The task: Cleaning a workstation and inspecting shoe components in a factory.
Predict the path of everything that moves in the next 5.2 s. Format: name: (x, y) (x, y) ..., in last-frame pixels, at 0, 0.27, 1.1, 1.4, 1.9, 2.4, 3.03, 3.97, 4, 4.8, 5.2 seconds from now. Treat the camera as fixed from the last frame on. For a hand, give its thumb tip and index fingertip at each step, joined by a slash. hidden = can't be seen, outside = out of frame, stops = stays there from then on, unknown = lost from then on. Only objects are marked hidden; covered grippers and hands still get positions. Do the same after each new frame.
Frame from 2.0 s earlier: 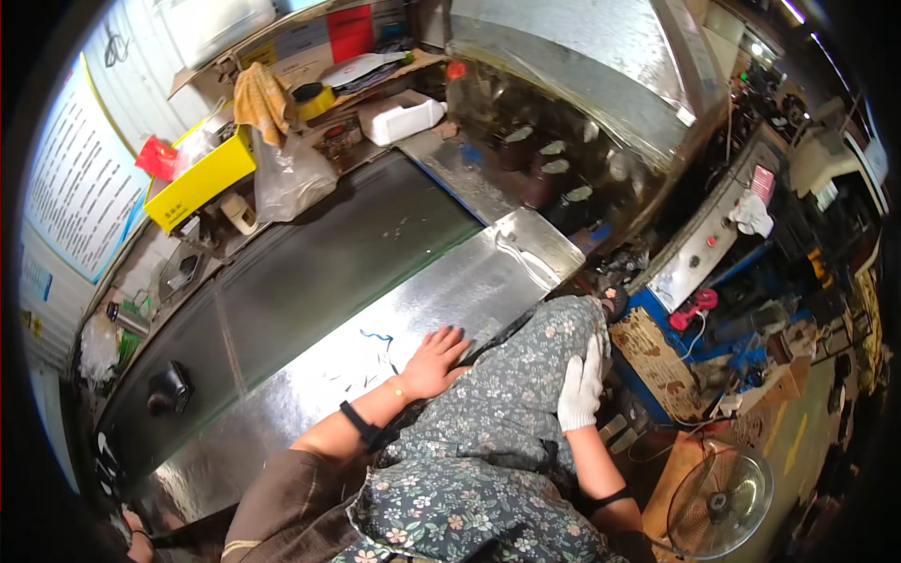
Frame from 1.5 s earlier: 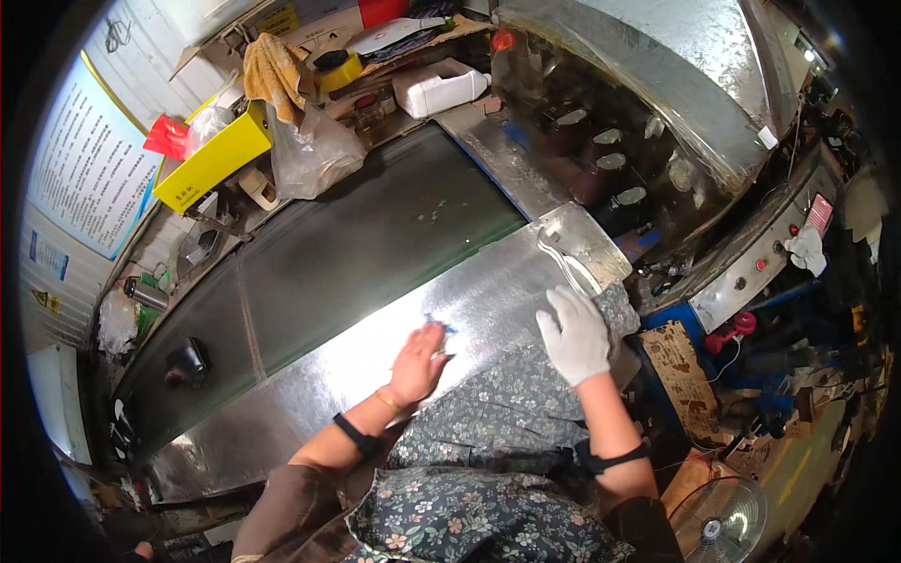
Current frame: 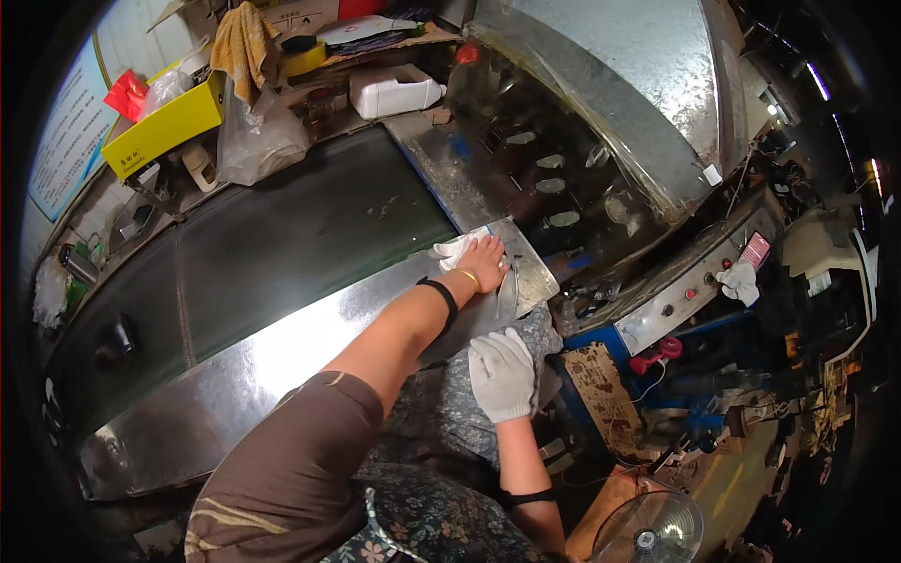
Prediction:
white work glove with blue cuff: (459, 249) (445, 287) (421, 309) (448, 312) (505, 273) (343, 369) (345, 342) stops
metal lasting pliers: (512, 281) (512, 281) (512, 263) (526, 270) (591, 282) (499, 266) (492, 264) (495, 281) (486, 275) (493, 278) (500, 286)
left hand: (507, 267)/(501, 244) (472, 330)/(486, 308) (458, 339)/(468, 310) (459, 345)/(468, 311) (533, 297)/(532, 269) (348, 404)/(332, 363) (298, 397)/(282, 369) (335, 331)/(315, 306) (332, 335)/(304, 305) (431, 420)/(440, 386) (429, 416)/(436, 382)
right hand: (476, 352)/(480, 344) (481, 348)/(485, 339) (492, 293)/(507, 280) (511, 296)/(514, 293) (560, 292)/(559, 288) (517, 290)/(515, 283) (519, 285)/(524, 286) (500, 287)/(501, 295) (497, 287)/(497, 294) (501, 291)/(498, 295) (516, 295)/(508, 294)

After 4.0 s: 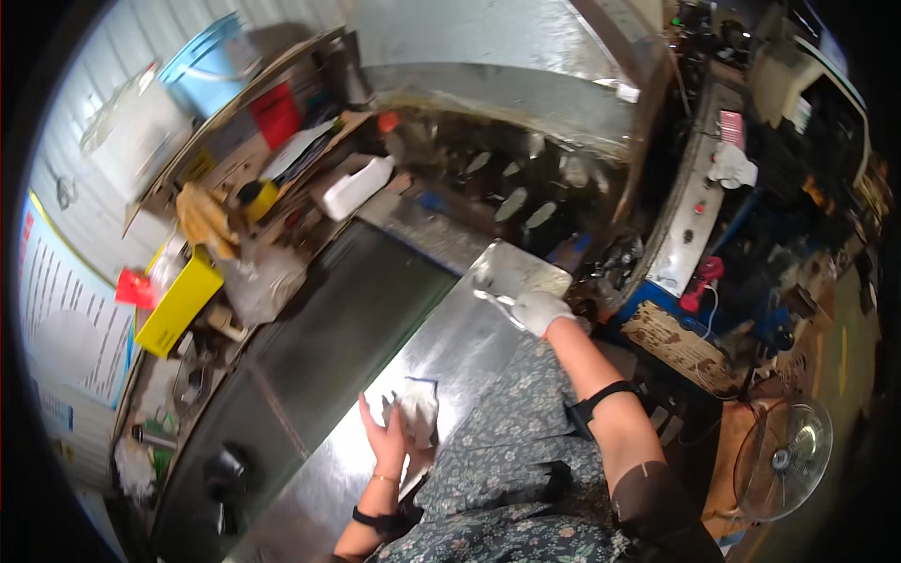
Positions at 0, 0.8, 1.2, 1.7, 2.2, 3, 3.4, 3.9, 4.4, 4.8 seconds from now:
left hand: (392, 410)/(359, 395) (504, 449)/(500, 416) (501, 446)/(495, 414) (509, 375)/(509, 335) (538, 204)/(556, 171) (335, 443)/(336, 448) (268, 418)/(257, 403) (642, 449)/(723, 421) (507, 490)/(510, 410) (569, 434)/(579, 407)
right hand: (517, 308)/(523, 313) (523, 309)/(526, 313) (537, 306)/(533, 308) (687, 486)/(701, 470) (709, 493)/(719, 477) (666, 365)/(671, 370) (711, 287)/(716, 258) (698, 518)/(762, 486) unknown

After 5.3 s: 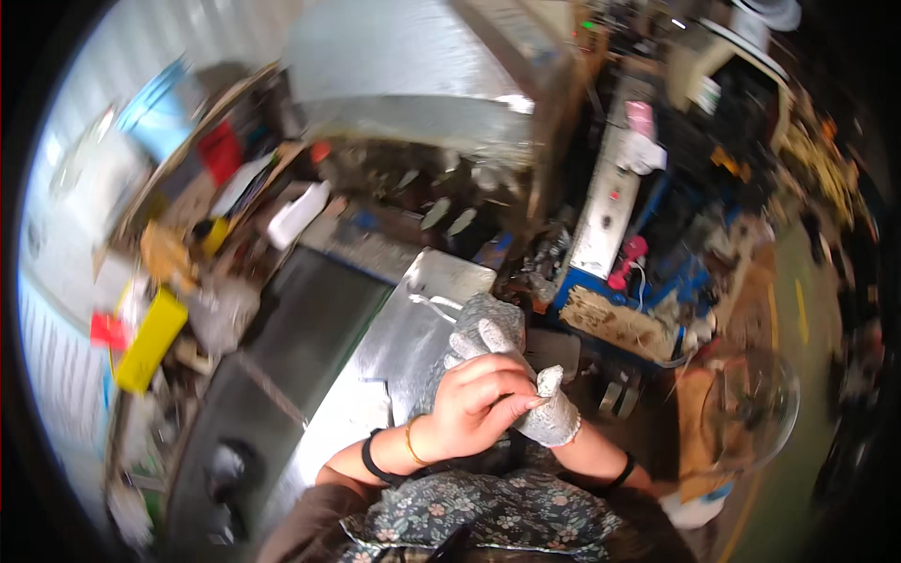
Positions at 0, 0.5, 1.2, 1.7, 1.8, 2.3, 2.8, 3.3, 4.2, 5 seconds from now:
metal lasting pliers: (435, 304) (435, 304) (435, 304) (435, 304) (435, 304) (435, 304) (435, 304) (428, 298) (540, 377) (534, 392)
black ankle boot: (228, 470) (228, 470) (231, 455) (226, 430) (233, 420) (329, 389) (485, 404) (466, 397) (480, 399) (490, 395)
left hand: (538, 404)/(530, 391) (522, 454)/(514, 452) (253, 460)/(241, 473) (236, 448)/(227, 460) (261, 444)/(235, 449) (324, 456)/(349, 423) (499, 402)/(479, 344) (451, 413)/(448, 369) (487, 399)/(475, 343) (499, 390)/(494, 346)
right hand: (509, 381)/(488, 369) (583, 313)/(517, 294) (518, 363)/(491, 371) (501, 364)/(480, 376) (510, 360)/(487, 369) (449, 383)/(443, 340) (490, 381)/(496, 355) (448, 320)/(448, 308) (578, 442)/(541, 435) (553, 428)/(550, 428)

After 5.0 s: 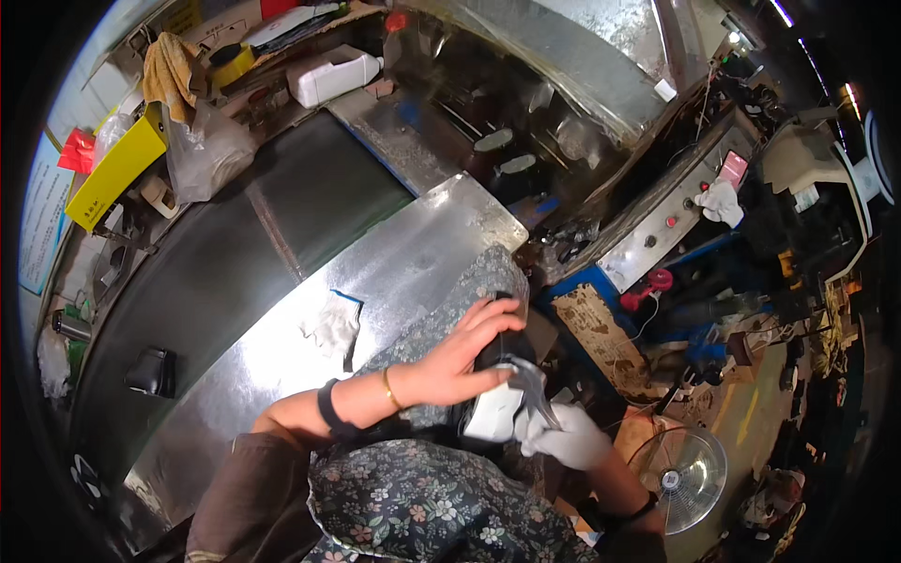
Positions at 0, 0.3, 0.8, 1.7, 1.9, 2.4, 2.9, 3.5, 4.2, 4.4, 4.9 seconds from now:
metal lasting pliers: (531, 390) (511, 248) (449, 243) stops
black ankle boot: (494, 386) (474, 387) (500, 380) (490, 395) (492, 397) (453, 394) (464, 407) (472, 401) (346, 377) (361, 207) (476, 128)
left hand: (504, 380)/(521, 328) (486, 388)/(492, 335) (508, 336)/(509, 296) (493, 355)/(495, 310) (495, 341)/(512, 307) (435, 380)/(431, 330) (490, 322)/(516, 326) (497, 366)/(512, 329) (328, 327)/(333, 318) (337, 176)/(336, 158) (467, 141)/(458, 124)
right hand: (534, 437)/(530, 435) (508, 273)/(510, 270) (516, 381)/(522, 348) (509, 389)/(501, 360) (501, 405)/(515, 361) (456, 402)/(507, 356) (490, 414)/(512, 364) (526, 354)/(506, 332) (437, 351)/(434, 335) (445, 339)/(443, 331) (438, 346)/(433, 329)

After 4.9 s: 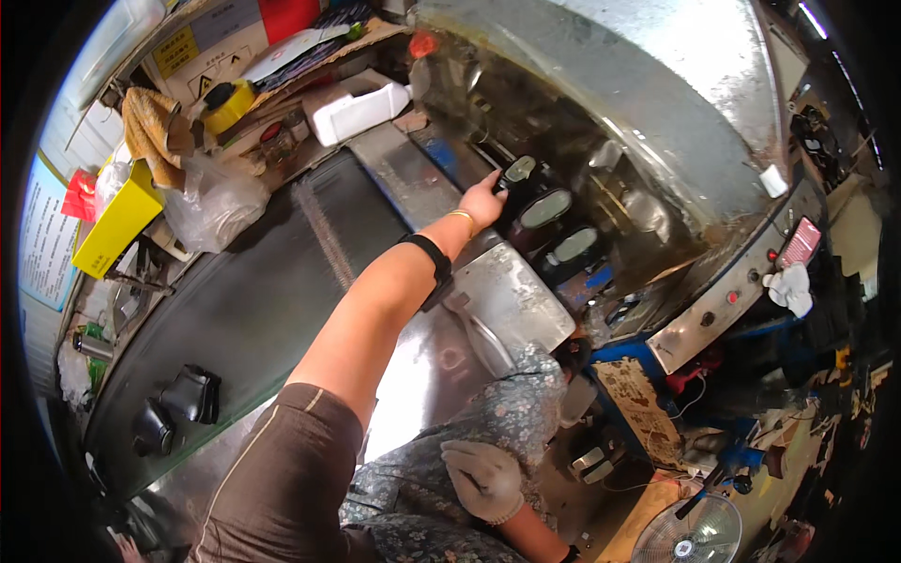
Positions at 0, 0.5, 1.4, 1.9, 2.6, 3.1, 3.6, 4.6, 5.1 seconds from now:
metal lasting pliers: (479, 332) (479, 332) (479, 332) (479, 332) (494, 330) (600, 537) (563, 512) (488, 327) (488, 327)
black ankle boot: (191, 394) (191, 394) (295, 411) (457, 528) (509, 537) (506, 533) (509, 536) (494, 510) (501, 521)
left hand: (508, 195)/(497, 171) (202, 381)/(187, 380) (290, 456)/(299, 418) (458, 518)/(468, 475) (489, 535)/(506, 501) (523, 517)/(549, 468) (542, 516)/(567, 473) (512, 505)/(520, 458) (514, 496)/(518, 455)
right hand: (452, 466)/(448, 453) (471, 455)/(469, 449) (426, 457)/(439, 414) (542, 458)/(522, 443) (488, 331)/(482, 326) outside (546, 543)/(543, 552) (562, 455)/(548, 432) (537, 487)/(517, 470)

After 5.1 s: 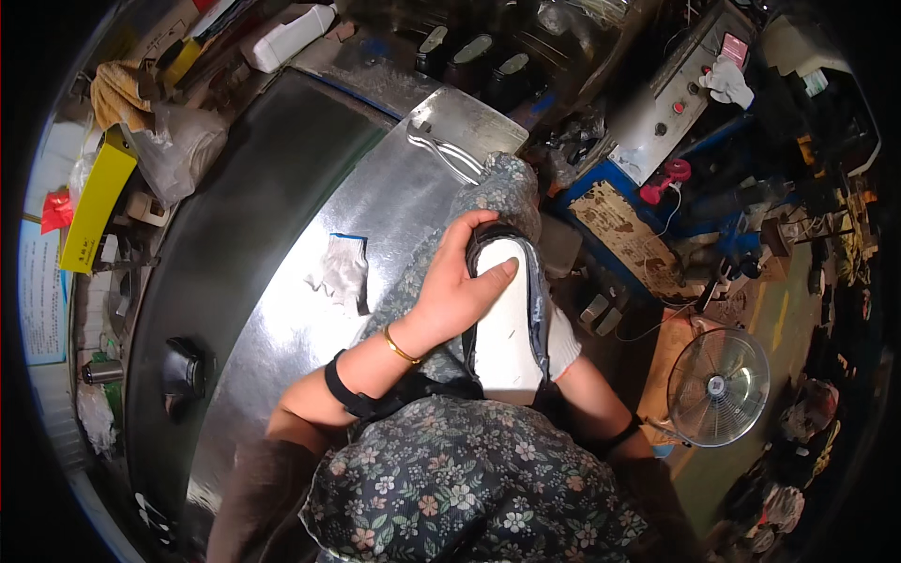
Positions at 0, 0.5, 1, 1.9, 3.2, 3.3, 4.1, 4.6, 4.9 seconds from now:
black ankle boot: (507, 312) (503, 305) (470, 303) (486, 311) (412, 274) (404, 268) (390, 329) (329, 178) (348, 49)
left hand: (506, 268)/(493, 221) (502, 251)/(494, 208) (448, 274)/(436, 254) (522, 258)/(531, 227) (405, 210)/(400, 199) (405, 218)/(391, 204) (393, 257)/(404, 255) (266, 188)/(278, 172) (355, 42)/(336, 41)
right hand: (531, 279)/(508, 275) (518, 296)/(526, 262) (475, 314)/(517, 269) (536, 250)/(516, 230) (490, 335)/(488, 283) (491, 344)/(492, 313) (473, 349)/(465, 340) (494, 341)/(490, 337) (491, 344)/(490, 338)

